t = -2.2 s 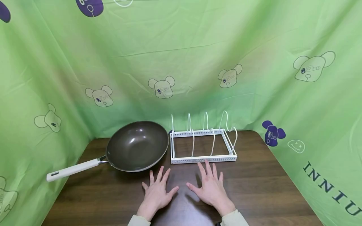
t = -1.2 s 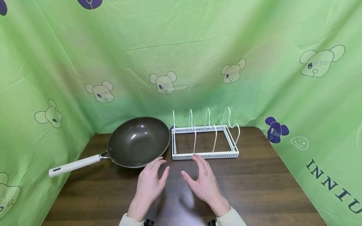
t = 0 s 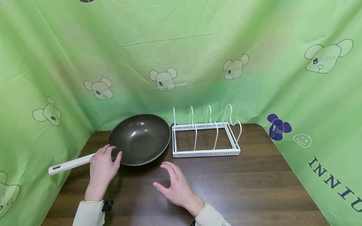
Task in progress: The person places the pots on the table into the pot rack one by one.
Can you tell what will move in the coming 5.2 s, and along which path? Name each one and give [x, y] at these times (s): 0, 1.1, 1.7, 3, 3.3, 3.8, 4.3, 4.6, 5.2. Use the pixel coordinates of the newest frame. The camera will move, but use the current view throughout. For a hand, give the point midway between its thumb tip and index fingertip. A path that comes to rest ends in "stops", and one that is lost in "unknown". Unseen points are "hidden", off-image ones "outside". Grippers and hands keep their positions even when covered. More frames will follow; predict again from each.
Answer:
white wok with dark interior: [137, 141] [137, 141] [135, 139] [124, 140] stops
left hand: [127, 150] [112, 156] [111, 167] [142, 185] [151, 187] [154, 190] [152, 194] stops
right hand: [167, 175] [164, 179] [164, 177] [160, 167] [154, 168] [143, 170] [138, 176] stops

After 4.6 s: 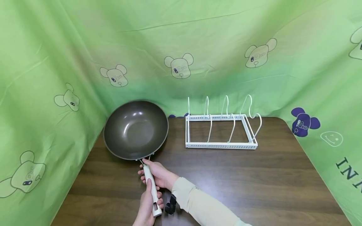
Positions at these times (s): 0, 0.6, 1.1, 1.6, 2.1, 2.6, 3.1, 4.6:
white wok with dark interior: [136, 132] [137, 131] [136, 132] [136, 131] [137, 127] [141, 120] [144, 116] [147, 105]
left hand: [164, 183] [164, 183] [164, 182] [164, 183] [164, 181] [166, 177] [168, 175] [171, 169]
right hand: [150, 163] [151, 165] [151, 165] [151, 165] [151, 163] [154, 158] [156, 155] [160, 149]

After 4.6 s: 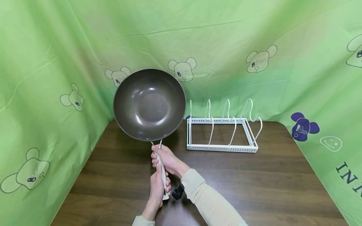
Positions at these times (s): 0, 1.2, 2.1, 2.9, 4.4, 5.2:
white wok with dark interior: [150, 107] [154, 101] [156, 98] [159, 95] [172, 87] [180, 85]
left hand: [173, 170] [175, 166] [177, 165] [180, 162] [188, 156] [192, 155]
right hand: [162, 149] [165, 146] [167, 144] [170, 140] [180, 134] [185, 132]

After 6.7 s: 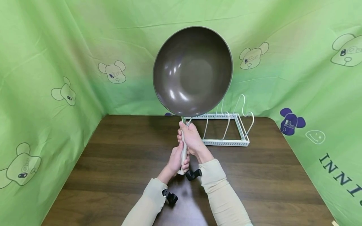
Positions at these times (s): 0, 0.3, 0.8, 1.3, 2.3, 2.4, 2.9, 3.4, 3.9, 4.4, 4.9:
white wok with dark interior: [193, 74] [197, 72] [203, 71] [209, 69] [215, 66] [216, 67] [211, 71] [209, 75] [205, 79] [202, 82] [199, 85]
left hand: [195, 148] [196, 147] [199, 148] [203, 149] [205, 149] [205, 149] [205, 151] [202, 152] [201, 154] [199, 155] [198, 156]
right hand: [190, 125] [192, 124] [196, 123] [200, 124] [207, 123] [207, 123] [207, 126] [206, 128] [205, 131] [202, 134] [201, 135]

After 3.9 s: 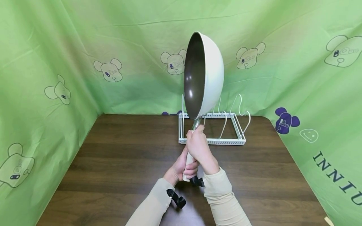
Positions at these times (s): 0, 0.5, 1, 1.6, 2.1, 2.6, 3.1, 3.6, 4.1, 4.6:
white wok with dark interior: [203, 78] [200, 82] [197, 84] [193, 89] [191, 94] [190, 95] [190, 98] [191, 99] [190, 101] [189, 104]
left hand: [199, 153] [197, 154] [196, 155] [194, 156] [194, 158] [194, 159] [194, 160] [194, 161] [198, 162] [199, 165]
right hand: [202, 130] [200, 133] [198, 134] [196, 137] [195, 139] [195, 140] [195, 142] [195, 143] [197, 145] [196, 149]

